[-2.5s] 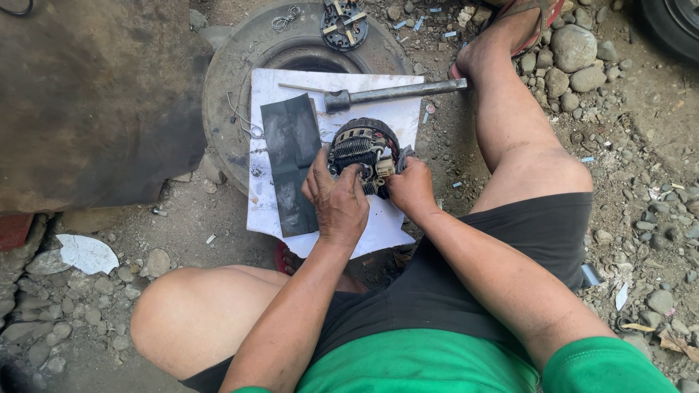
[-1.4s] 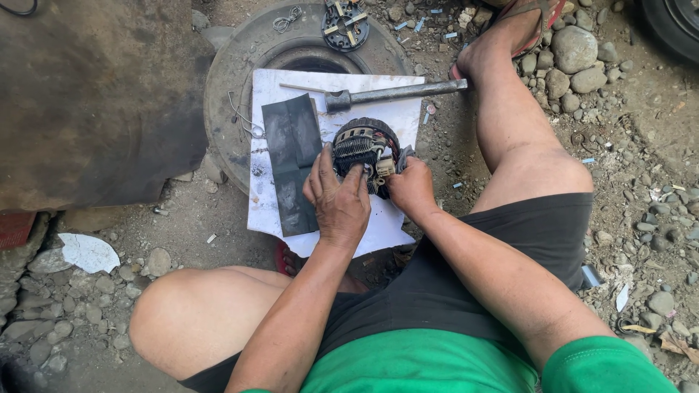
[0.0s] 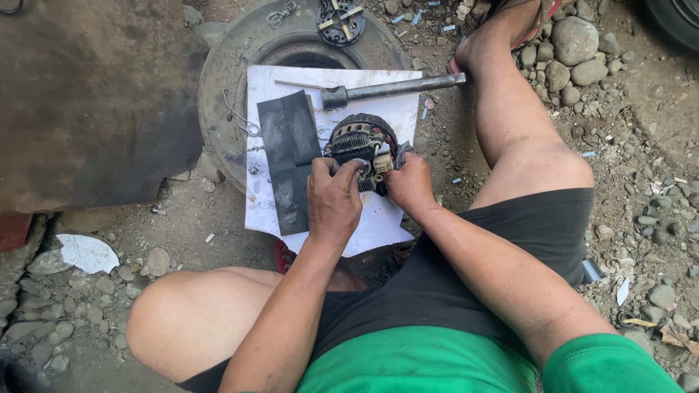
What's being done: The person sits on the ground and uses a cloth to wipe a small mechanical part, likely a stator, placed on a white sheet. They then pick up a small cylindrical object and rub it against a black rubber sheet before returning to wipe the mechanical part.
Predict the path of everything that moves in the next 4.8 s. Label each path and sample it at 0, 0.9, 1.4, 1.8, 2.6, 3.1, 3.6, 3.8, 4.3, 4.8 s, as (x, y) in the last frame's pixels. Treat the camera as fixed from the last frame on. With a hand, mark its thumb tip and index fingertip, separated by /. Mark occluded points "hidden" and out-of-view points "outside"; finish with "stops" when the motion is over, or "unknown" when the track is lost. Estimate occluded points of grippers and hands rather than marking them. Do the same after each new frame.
small gray cylindrical roll: (362, 163) (353, 173) (348, 178) (355, 181) hidden hidden hidden (337, 160) hidden hidden
left hand: (354, 173)/(359, 167) (354, 171)/(358, 166) (340, 180)/(343, 173) (350, 185)/(350, 175) (353, 179)/(350, 175) (349, 174)/(349, 179) (352, 174)/(350, 168) (330, 167)/(331, 161) (347, 185)/(357, 175) (352, 181)/(359, 173)

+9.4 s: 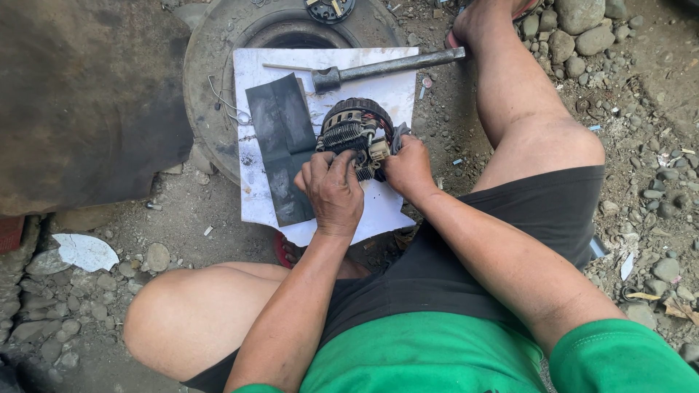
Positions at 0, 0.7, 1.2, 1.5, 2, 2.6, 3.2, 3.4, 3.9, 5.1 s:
dark gray cloth: (400, 134) (400, 134) (399, 134) (400, 134) (400, 134) (400, 134) (400, 134) (400, 133) (400, 134) (390, 148)
left hand: (348, 161)/(353, 158) (350, 161)/(353, 157) (349, 161)/(353, 158) (349, 161)/(354, 157) (349, 161)/(354, 159) (348, 161)/(354, 159) (349, 161)/(354, 159) (349, 160)/(354, 158) (349, 160)/(355, 158) (309, 151)/(308, 144)
right hand: (384, 154)/(388, 155) (387, 156)/(389, 155) (386, 152)/(390, 154) (382, 151)/(388, 155) (383, 151)/(389, 155) (382, 151)/(388, 155) (381, 149)/(388, 155) (382, 150)/(388, 156) (380, 148)/(385, 156) (383, 138)/(384, 142)

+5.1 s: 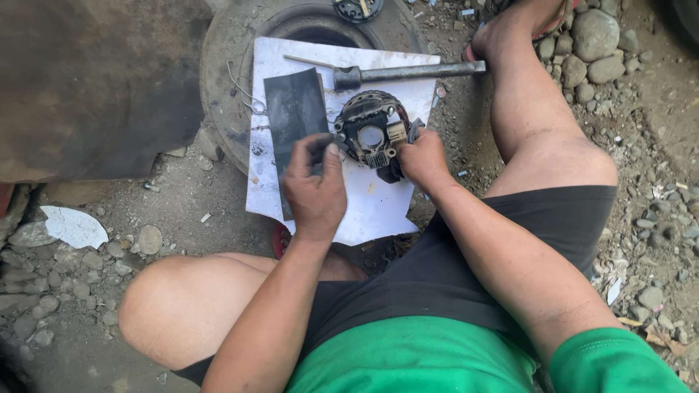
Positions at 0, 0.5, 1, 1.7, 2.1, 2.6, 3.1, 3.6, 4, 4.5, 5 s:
dark gray cloth: (402, 154) (396, 158) (402, 168) (417, 172) (418, 169) (419, 161) (415, 167) stops
small gray cylindrical roll: hidden (262, 138) (308, 146) (328, 144) hidden hidden hidden hidden hidden (292, 182) (292, 182)
tiny carbon brush with wire: hidden hidden hidden hidden hidden hidden (364, 190) (359, 207) (353, 203) (346, 188) (340, 183)
left hand: (330, 148)/(331, 141) (247, 135)/(241, 130) (298, 148)/(292, 141) (321, 152)/(315, 144) (304, 176)/(300, 164) (345, 159)/(342, 158) (348, 201)/(344, 200) (343, 219)/(338, 220) (340, 213)/(337, 215) (337, 199)/(337, 199) (338, 196)/(335, 194)
right hand: (396, 143)/(396, 147) (392, 125)/(391, 130) (390, 132)/(397, 144) (404, 157)/(409, 164) (416, 147)/(418, 153) (414, 142)/(416, 147) (411, 144)/(412, 152) (417, 147)/(418, 154) stops

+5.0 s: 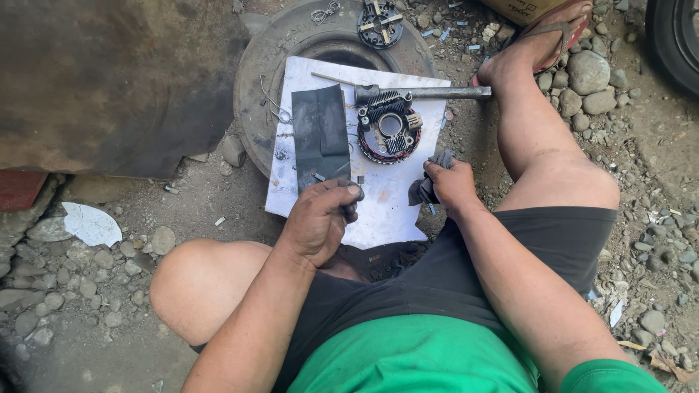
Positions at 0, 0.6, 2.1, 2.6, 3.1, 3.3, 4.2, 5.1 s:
dark gray cloth: (428, 180) (425, 178) (430, 164) (478, 205) (473, 209) (464, 208) stops
slim yellow and white stick: hidden hidden outside (467, 291) (272, 155) (280, 148) (286, 142) (292, 147)
left hand: (358, 190)/(355, 189) (370, 178)/(364, 173) outside (509, 200)/(496, 172) (292, 158)/(266, 142) (302, 154)/(278, 134) (304, 142)/(280, 127) (313, 152)/(288, 133)
right hand: (428, 157)/(428, 167) (424, 158)/(425, 166) (418, 172)/(415, 178) outside (561, 16)/(639, 55) (516, 106)/(634, 16) (504, 108)/(602, 29) (511, 107)/(622, 22)

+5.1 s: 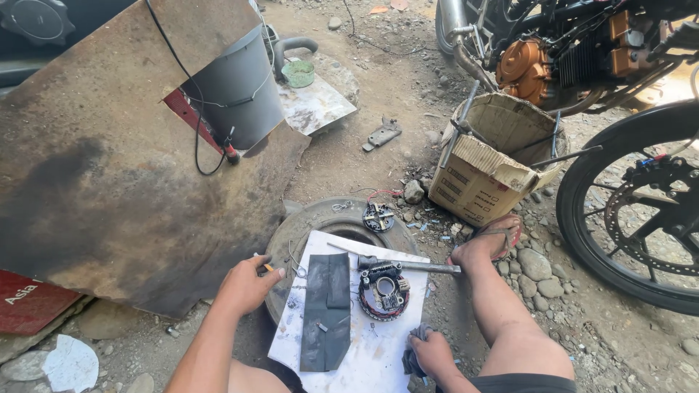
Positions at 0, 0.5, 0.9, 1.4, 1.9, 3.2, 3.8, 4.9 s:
dark gray cloth: (415, 351) (414, 349) (413, 346) (371, 359) (350, 357) (351, 360) (352, 365) (358, 338)
small gray cylindrical roll: (322, 326) (322, 326) (322, 326) (322, 326) hidden hidden (289, 341) (301, 336)
black rectangular sheet: (325, 311) (325, 311) (325, 311) (325, 311) (325, 311) (326, 312) (318, 323) (309, 324)
right hand: (441, 262)/(495, 212) (448, 265)/(489, 218) (411, 327)/(415, 336) (365, 345)/(368, 353) (340, 342)/(346, 347) (341, 342)/(344, 344) (341, 357)/(344, 357) (350, 342)/(359, 343)

